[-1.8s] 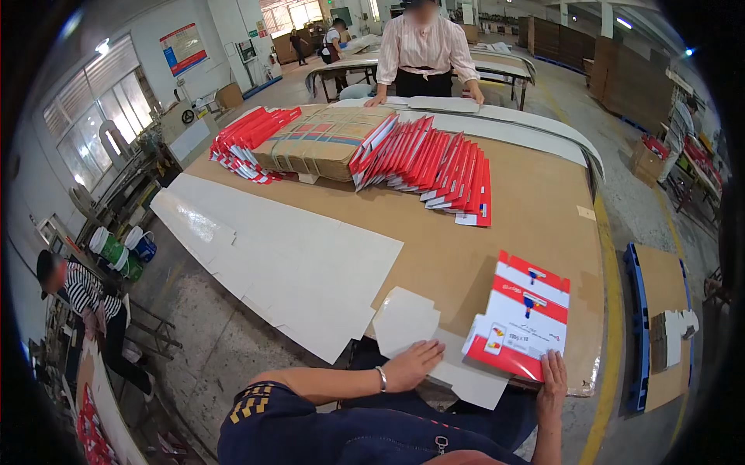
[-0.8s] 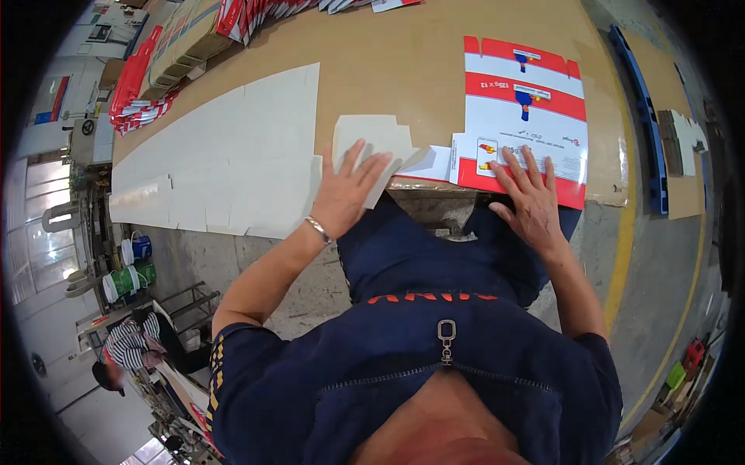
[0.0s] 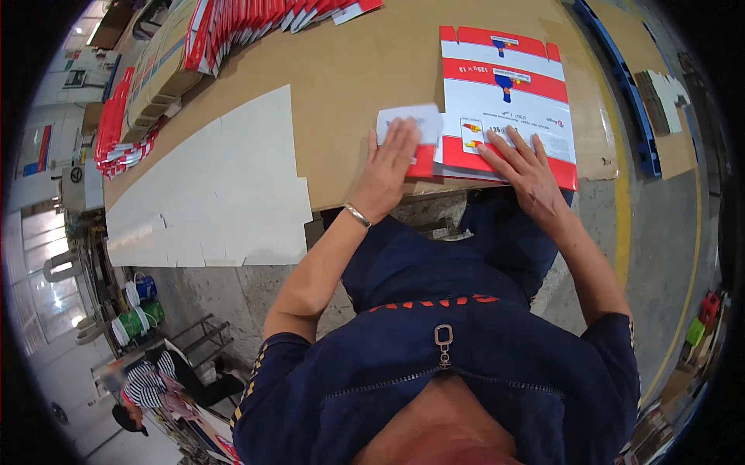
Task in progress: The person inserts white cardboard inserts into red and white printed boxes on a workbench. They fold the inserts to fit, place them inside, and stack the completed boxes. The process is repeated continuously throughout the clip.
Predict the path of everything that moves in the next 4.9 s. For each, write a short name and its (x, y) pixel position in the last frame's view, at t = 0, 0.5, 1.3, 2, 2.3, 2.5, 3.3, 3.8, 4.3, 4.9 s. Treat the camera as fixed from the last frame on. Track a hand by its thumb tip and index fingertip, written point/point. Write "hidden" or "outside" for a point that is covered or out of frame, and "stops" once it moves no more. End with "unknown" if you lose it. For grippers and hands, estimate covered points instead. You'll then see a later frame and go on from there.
red and white printed carton: (495, 116) (495, 119) (510, 124) outside outside outside outside outside hidden hidden
red and white printed carton: hidden hidden hidden (237, 174) (231, 168) (269, 148) (460, 129) (490, 128) (499, 142) (493, 144)
left hand: (405, 165)/(409, 127) (434, 177)/(431, 136) (481, 184)/(452, 129) (304, 264)/(287, 234) (286, 223)/(280, 208) (330, 216)/(310, 190) (413, 207)/(418, 188) (488, 200)/(487, 155) (501, 234)/(500, 172) (383, 187)/(382, 174)
right hand: (514, 173)/(480, 148) (501, 189)/(474, 160) (502, 223)/(499, 209) outside (306, 157)/(287, 136) (369, 178)/(358, 170) (543, 207)/(569, 175) (524, 204)/(522, 194) (542, 173)/(539, 148) (561, 163)/(556, 131)

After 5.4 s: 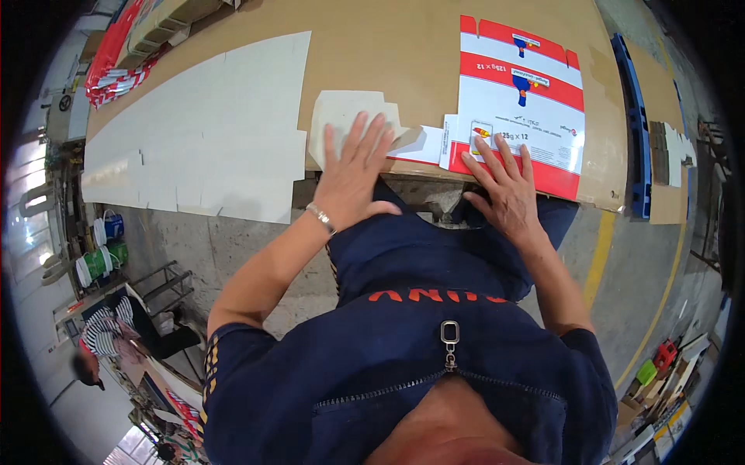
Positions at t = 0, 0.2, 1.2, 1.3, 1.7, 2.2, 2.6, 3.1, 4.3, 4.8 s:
red and white printed carton: (501, 119) (503, 121) (512, 114) (512, 115) (509, 119) (516, 115) (514, 80) outside hidden hidden
red and white printed carton: hidden hidden hidden hidden hidden hidden hidden (231, 121) (482, 141) (493, 127)
left hand: (394, 189)/(389, 130) (343, 175)/(345, 128) (426, 150)/(446, 119) (429, 150)/(449, 120) (432, 151)/(446, 118) (469, 104)/(455, 57) (404, 190)/(388, 130) (288, 226)/(273, 186) (396, 162)/(396, 149) (469, 159)/(463, 134)

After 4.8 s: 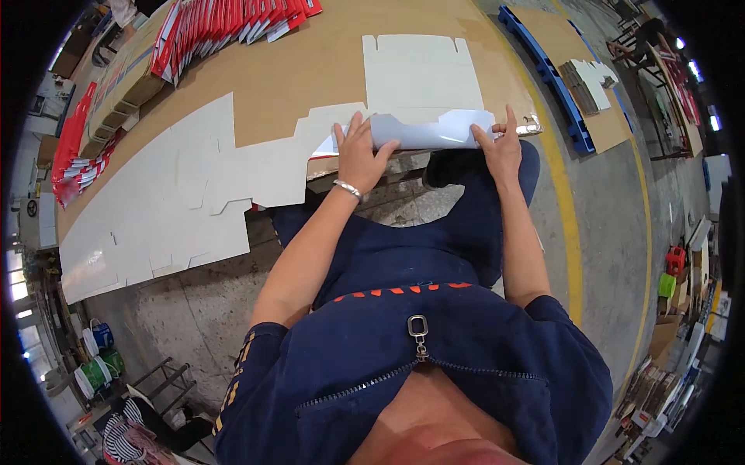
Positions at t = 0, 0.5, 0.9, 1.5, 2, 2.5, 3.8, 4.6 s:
red and white printed carton: (402, 110) (419, 104) (436, 101) (490, 115) (387, 98) (404, 81) (413, 90) (418, 94)
left hand: (391, 142)/(380, 126) (410, 165)/(399, 114) (403, 157)/(419, 112) (421, 186)/(427, 129) (315, 193)/(329, 163) (339, 143)/(333, 121) (362, 151)/(356, 112) (363, 151)/(351, 117)
right hand: (474, 130)/(512, 111) (448, 167)/(460, 159) (426, 132)/(414, 143) (486, 146)/(482, 147) (473, 117)/(455, 97) (465, 138)/(446, 106) (428, 141)/(396, 119) (418, 164)/(402, 137)

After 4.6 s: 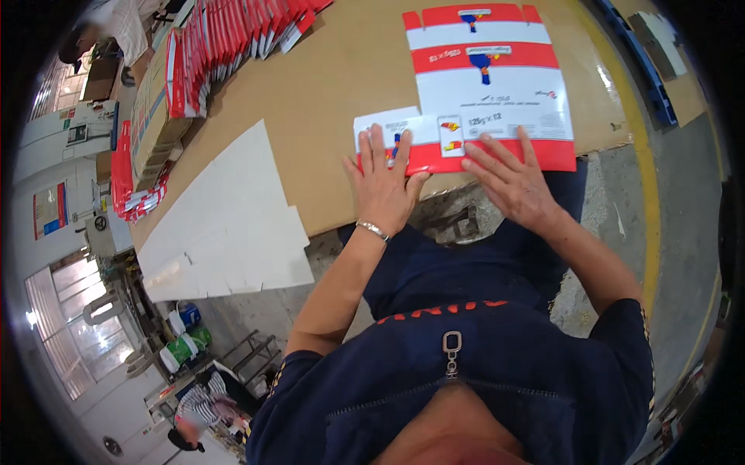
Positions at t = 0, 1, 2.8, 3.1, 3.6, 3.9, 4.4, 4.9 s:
red and white printed carton: (480, 102) (455, 53) outside stops
red and white printed carton: hidden (225, 214) (223, 230) (224, 221) (281, 194) (307, 178) (359, 157) (466, 127)
left hand: (423, 174)/(403, 135) (405, 193)/(381, 157) (275, 262)/(273, 248) (291, 252)/(279, 245) (394, 217)/(387, 199) (410, 221)/(393, 203) (330, 240)/(294, 214) (396, 208)/(396, 182)
right hand: (487, 188)/(465, 161) (570, 128)/(569, 102) unknown

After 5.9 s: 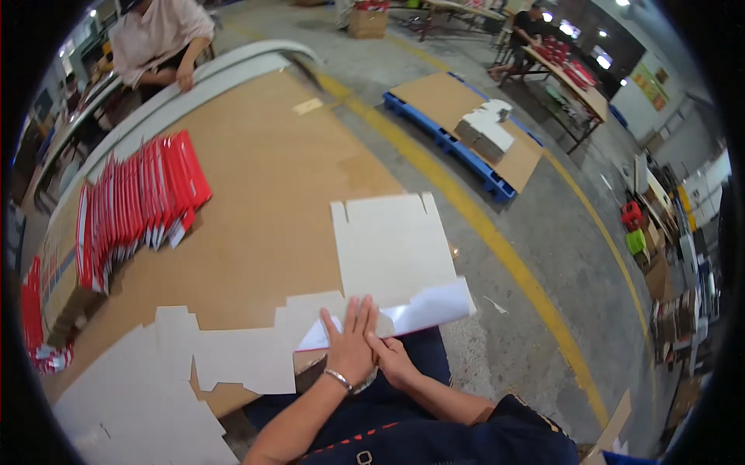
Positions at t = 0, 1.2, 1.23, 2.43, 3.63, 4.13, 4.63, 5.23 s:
red and white printed carton: (372, 285) (337, 268) (328, 266) (329, 279) (332, 274) (310, 213) (200, 164) (202, 160)
stack of flat white carton blanks: (134, 407) (134, 407) (134, 407) (134, 407) (134, 407) (134, 407) (148, 415) (145, 408)
left hand: (374, 345)/(368, 305) (272, 348)/(263, 334) (276, 348)/(264, 331) (264, 344)/(246, 317) (303, 297)/(266, 267) (253, 394)/(215, 369) outside (196, 438)/(197, 437)
right hand: (368, 338)/(359, 342) (402, 289)/(385, 268) (394, 296)/(376, 275) (366, 330)/(330, 323) (368, 374)/(352, 359) (396, 220)/(394, 206) (228, 160)/(230, 156) (271, 405)/(243, 411)

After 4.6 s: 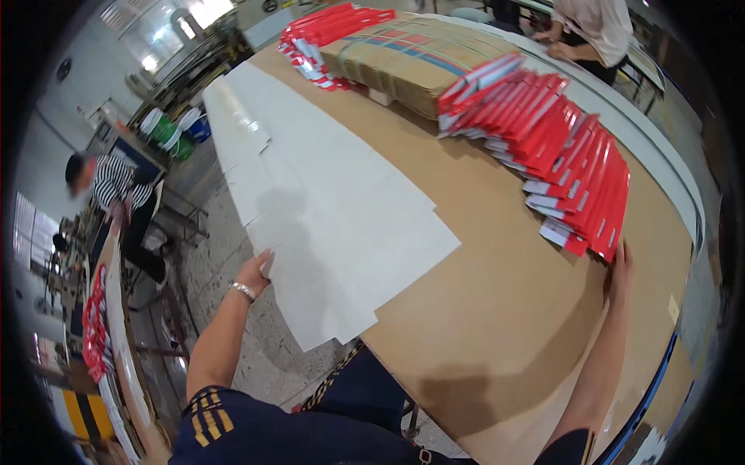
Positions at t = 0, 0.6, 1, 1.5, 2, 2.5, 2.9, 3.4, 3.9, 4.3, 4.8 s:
red and white printed carton: hidden (389, 268) (382, 282) (465, 367) (520, 445) (541, 429) (533, 443) (537, 437) (537, 442) (540, 421) (539, 428)
stack of flat white carton blanks: (314, 203) (325, 210) (332, 204) stops
left hand: (269, 252)/(271, 254) (314, 282)/(315, 278) (299, 303)/(309, 302) (341, 326)/(338, 292) (448, 409)/(467, 403) (488, 451)/(506, 441) outside/(519, 458) outside/(494, 450) (451, 397)/(464, 396) (447, 430)/(490, 392) (446, 359)/(440, 302)
right hand: (621, 246)/(621, 239) (393, 389)/(378, 362) (385, 385)/(372, 360) (497, 442)/(498, 441) outside outside outside/(485, 464) outside outside (477, 457)/(503, 440) (469, 457)/(499, 444)

